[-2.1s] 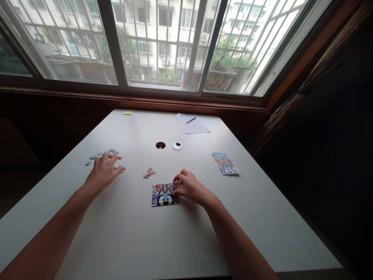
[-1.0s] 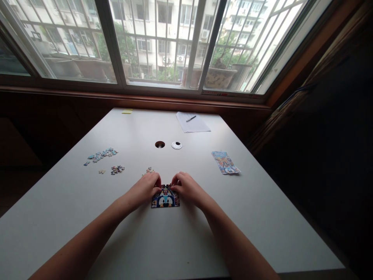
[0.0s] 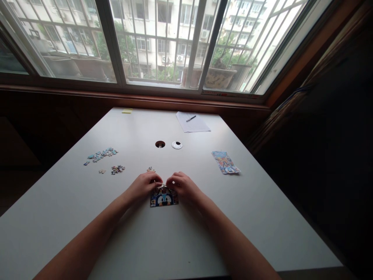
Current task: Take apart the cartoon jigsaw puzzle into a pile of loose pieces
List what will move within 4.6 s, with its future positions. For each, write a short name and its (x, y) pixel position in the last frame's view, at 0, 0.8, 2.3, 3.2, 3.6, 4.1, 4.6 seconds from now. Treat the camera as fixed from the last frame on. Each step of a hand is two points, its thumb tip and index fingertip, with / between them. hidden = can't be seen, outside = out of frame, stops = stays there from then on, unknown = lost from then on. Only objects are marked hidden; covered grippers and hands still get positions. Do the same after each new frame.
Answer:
left hand: (161, 183)/(162, 185) (160, 180)/(162, 183) (126, 169)/(126, 166) (114, 166)/(117, 164) (110, 166)/(114, 166) (114, 163)/(115, 160) (112, 161)/(111, 160)
right hand: (169, 185)/(167, 187) (170, 182)/(167, 182) (176, 174)/(174, 175) stops

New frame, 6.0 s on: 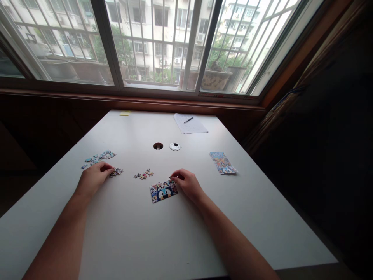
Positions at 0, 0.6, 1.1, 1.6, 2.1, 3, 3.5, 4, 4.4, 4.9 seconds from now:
left hand: (114, 170)/(112, 169) (113, 167)/(111, 168) (111, 169)/(111, 170) (150, 175)/(150, 175) (160, 183)/(159, 186) (160, 183)/(160, 185) (112, 169)/(110, 171) (134, 170)/(132, 170) (158, 188)/(158, 185) (156, 187)/(158, 186)
right hand: (173, 178)/(172, 178) (173, 178)/(172, 177) (173, 177)/(172, 177) (168, 180)/(169, 180) (164, 184)/(163, 182) (164, 184)/(165, 181) (174, 175)/(173, 175) (172, 188)/(170, 182) (172, 184)/(171, 183) (172, 180)/(170, 181)

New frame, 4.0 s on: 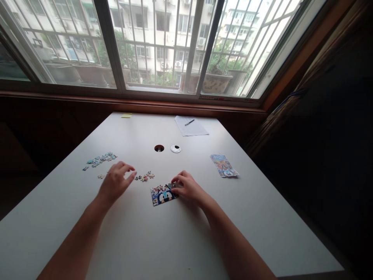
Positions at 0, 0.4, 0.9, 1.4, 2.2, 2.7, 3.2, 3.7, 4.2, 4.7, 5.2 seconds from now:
left hand: (135, 172)/(133, 172) (159, 191)/(159, 188) (157, 190)/(159, 189) (155, 190)/(158, 189) (153, 191)/(153, 189) (154, 191)/(158, 185) (156, 188)/(159, 183) (158, 189)/(159, 189) (159, 188)/(160, 189) (132, 173)/(130, 172) (112, 170)/(108, 167)
right hand: (173, 191)/(171, 185) (173, 187)/(172, 186) (172, 183)/(170, 184) (173, 188)/(167, 184) (167, 194)/(165, 188) (162, 194)/(161, 188) (163, 191)/(163, 190) (163, 189)/(164, 189) (163, 187)/(163, 188) (176, 176)/(175, 177) (172, 186)/(170, 182)

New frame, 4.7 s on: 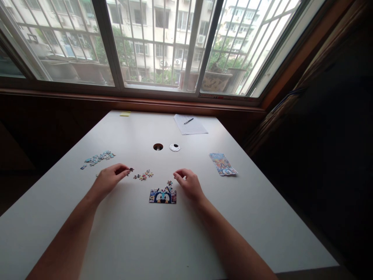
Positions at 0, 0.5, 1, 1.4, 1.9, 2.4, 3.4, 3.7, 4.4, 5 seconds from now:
cartoon jigsaw puzzle: (163, 197) (163, 197) (163, 197) (163, 198) (162, 197) (159, 195) (156, 195) (155, 194) (155, 194) (157, 189)
left hand: (131, 171)/(129, 171) (110, 169)/(107, 166) (147, 178)/(149, 177) (156, 186)/(158, 184) (157, 200)/(158, 190) (154, 199)/(154, 191) (149, 201)/(152, 192) (149, 200)/(155, 187) (148, 198)/(155, 186) (153, 188)/(155, 188)
right hand: (175, 174)/(174, 176) (171, 184)/(169, 181) (172, 183)/(172, 181) (171, 183)/(170, 181) (173, 185)/(170, 183) (173, 185)/(171, 183) (161, 203)/(162, 187) (161, 201)/(161, 183) (160, 201)/(157, 187) (162, 192)/(160, 189)

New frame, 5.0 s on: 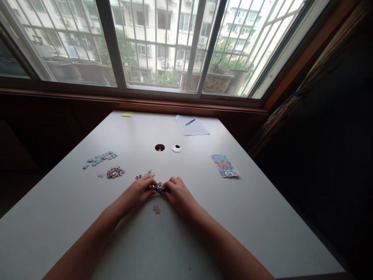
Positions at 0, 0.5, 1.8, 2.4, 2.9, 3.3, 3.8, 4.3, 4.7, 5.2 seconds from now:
cartoon jigsaw puzzle: (159, 190) (159, 188) (154, 192) (152, 193) (151, 193) hidden hidden hidden hidden hidden
bunch of dark multicolored puzzle pieces: (115, 172) (115, 172) (115, 172) (115, 172) (115, 172) (115, 172) (105, 171) (107, 170) (110, 173) (110, 173)
left hand: (154, 189)/(156, 189) (157, 187)/(160, 185) (151, 181)/(148, 183) (165, 201)/(174, 193) (153, 188)/(157, 178) (148, 179)/(153, 170) (130, 180)/(134, 168) (130, 176)/(136, 169) (104, 174)/(109, 165) (87, 158)/(88, 153)
right hand: (164, 193)/(162, 190) (164, 188)/(162, 185) (163, 190)/(163, 187) (181, 173)/(177, 173) (184, 172)/(180, 170) (184, 173)/(180, 170) (183, 174)/(179, 171) (182, 175)/(177, 172) (182, 175)/(178, 171) (183, 173)/(179, 170)

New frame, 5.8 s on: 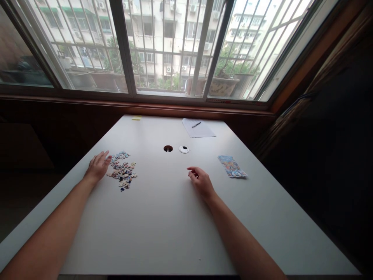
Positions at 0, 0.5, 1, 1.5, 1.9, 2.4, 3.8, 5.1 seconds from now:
illustrated reference card: (233, 166) (233, 166) (233, 166) (233, 166) (233, 166) (233, 166) (205, 166) (124, 163)
bunch of light blue puzzle pieces: (117, 157) (123, 157) (129, 160) (126, 162) (126, 162) (126, 162) (126, 162) hidden
bunch of dark multicolored puzzle pieces: (122, 172) (122, 172) (128, 177) (128, 175) (125, 173) (119, 175) (117, 175) hidden
left hand: (109, 158)/(108, 152) (122, 157)/(124, 153) (131, 162)/(133, 157) (120, 158)/(124, 154) (151, 184)/(157, 174) (146, 179)/(145, 168) (160, 179)/(163, 175) (135, 177)/(139, 167)
right hand: (191, 173)/(187, 169) (190, 173)/(186, 170) (190, 174)/(186, 169) (193, 171)/(190, 168) (192, 172)/(189, 169) (192, 172)/(188, 169) (211, 169)/(213, 170) (177, 187)/(172, 185)

